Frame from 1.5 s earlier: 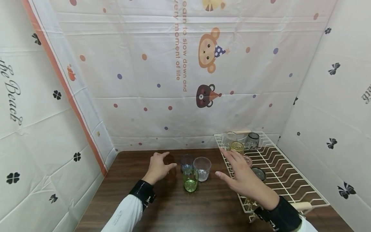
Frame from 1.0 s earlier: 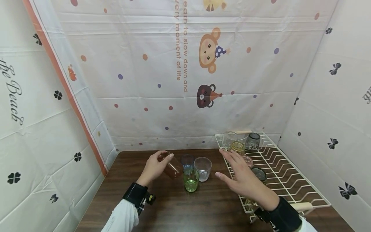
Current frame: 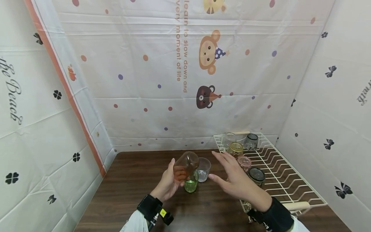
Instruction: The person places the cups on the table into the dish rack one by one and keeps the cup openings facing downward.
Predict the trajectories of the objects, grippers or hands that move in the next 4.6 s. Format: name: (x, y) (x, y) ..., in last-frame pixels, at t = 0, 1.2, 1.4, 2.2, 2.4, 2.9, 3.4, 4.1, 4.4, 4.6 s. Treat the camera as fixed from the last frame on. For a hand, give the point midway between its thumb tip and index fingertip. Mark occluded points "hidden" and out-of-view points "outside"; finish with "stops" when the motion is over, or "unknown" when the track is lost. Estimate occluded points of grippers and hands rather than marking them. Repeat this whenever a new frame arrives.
amber brown glass: (185, 167) (199, 172) (200, 172) (225, 151) (236, 143) (257, 140) (260, 144) hidden hidden hidden
left hand: (180, 165) (196, 171) (198, 171) (198, 172) (197, 173) (193, 181) (190, 185) (187, 186) stops
right hand: (212, 165) (199, 164) (200, 166) (227, 148) (241, 139) (262, 133) (260, 140) (260, 143) stops

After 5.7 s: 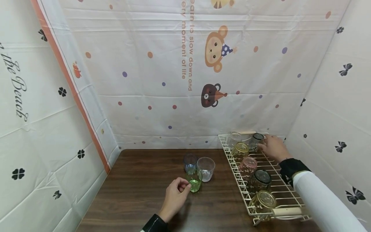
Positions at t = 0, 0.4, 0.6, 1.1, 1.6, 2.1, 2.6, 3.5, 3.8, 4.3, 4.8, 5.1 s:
green glass: (195, 180) (195, 180) (195, 180) (196, 177) (197, 176) (197, 177) (196, 177) (196, 181) (198, 181) (200, 181) (203, 184) (204, 185)
left hand: (191, 187) (192, 185) (194, 182) (198, 177) (199, 175) (200, 177) (199, 179) (196, 173) (194, 171) (197, 174) (201, 176) (203, 177)
right hand: (265, 140) (265, 137) (263, 137) (249, 151) (222, 175) (211, 184) (210, 184) (211, 181) (209, 179) (203, 183) stops

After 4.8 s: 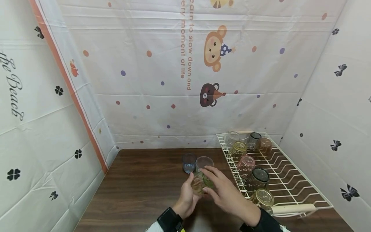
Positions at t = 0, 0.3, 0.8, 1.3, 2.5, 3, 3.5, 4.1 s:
green glass: (202, 183) (203, 184) (205, 184) (216, 165) (268, 158) stops
left hand: (200, 175) (202, 176) (203, 175) (203, 176) (195, 178) (194, 178) (193, 179) (192, 181)
right hand: (202, 181) (203, 181) (205, 181) (220, 163) (274, 154) (274, 162) (272, 160) (272, 159)

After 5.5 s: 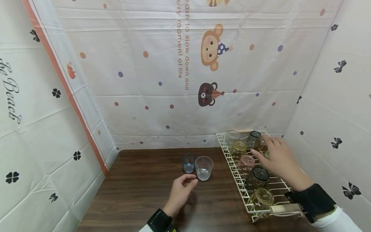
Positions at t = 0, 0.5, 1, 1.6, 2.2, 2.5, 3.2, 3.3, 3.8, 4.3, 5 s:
left hand: (198, 180) (205, 179) (210, 170) (210, 168) (210, 169) (207, 167) (195, 159) (195, 160) (197, 169) (199, 168) (201, 170)
right hand: (260, 143) (236, 155) (213, 179) (210, 191) (210, 192) (212, 192) (220, 184) (221, 183) (219, 179) (214, 177) (205, 173)

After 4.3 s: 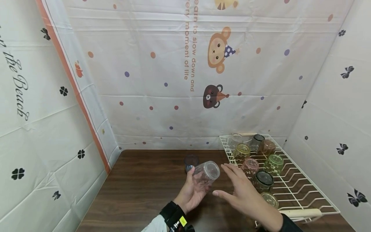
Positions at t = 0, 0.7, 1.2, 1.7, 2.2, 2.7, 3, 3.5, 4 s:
large clear glass: (206, 175) (207, 176) (209, 176) (210, 177) (214, 177) (246, 158) (277, 154) (287, 169) (284, 174)
left hand: (202, 170) (204, 172) (208, 173) (209, 174) (210, 173) (201, 174) (198, 172) (199, 174) (195, 180)
right hand: (219, 179) (210, 175) (209, 175) (211, 176) (216, 173) (254, 155) (284, 149) (293, 162) (289, 170)

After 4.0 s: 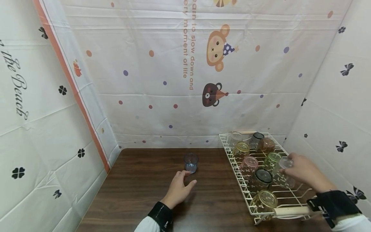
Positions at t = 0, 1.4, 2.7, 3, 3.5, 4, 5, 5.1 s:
blue-grey glass: (191, 163) (191, 163) (191, 163) (191, 163) (196, 161) (196, 162) (199, 162) (201, 163)
left hand: (194, 179) (192, 177) (197, 159) (199, 158) (199, 162) (199, 162) (194, 156) (194, 157)
right hand: (288, 168) (287, 170) (248, 169) (237, 175) (224, 184) (221, 182) (220, 176) (219, 175)

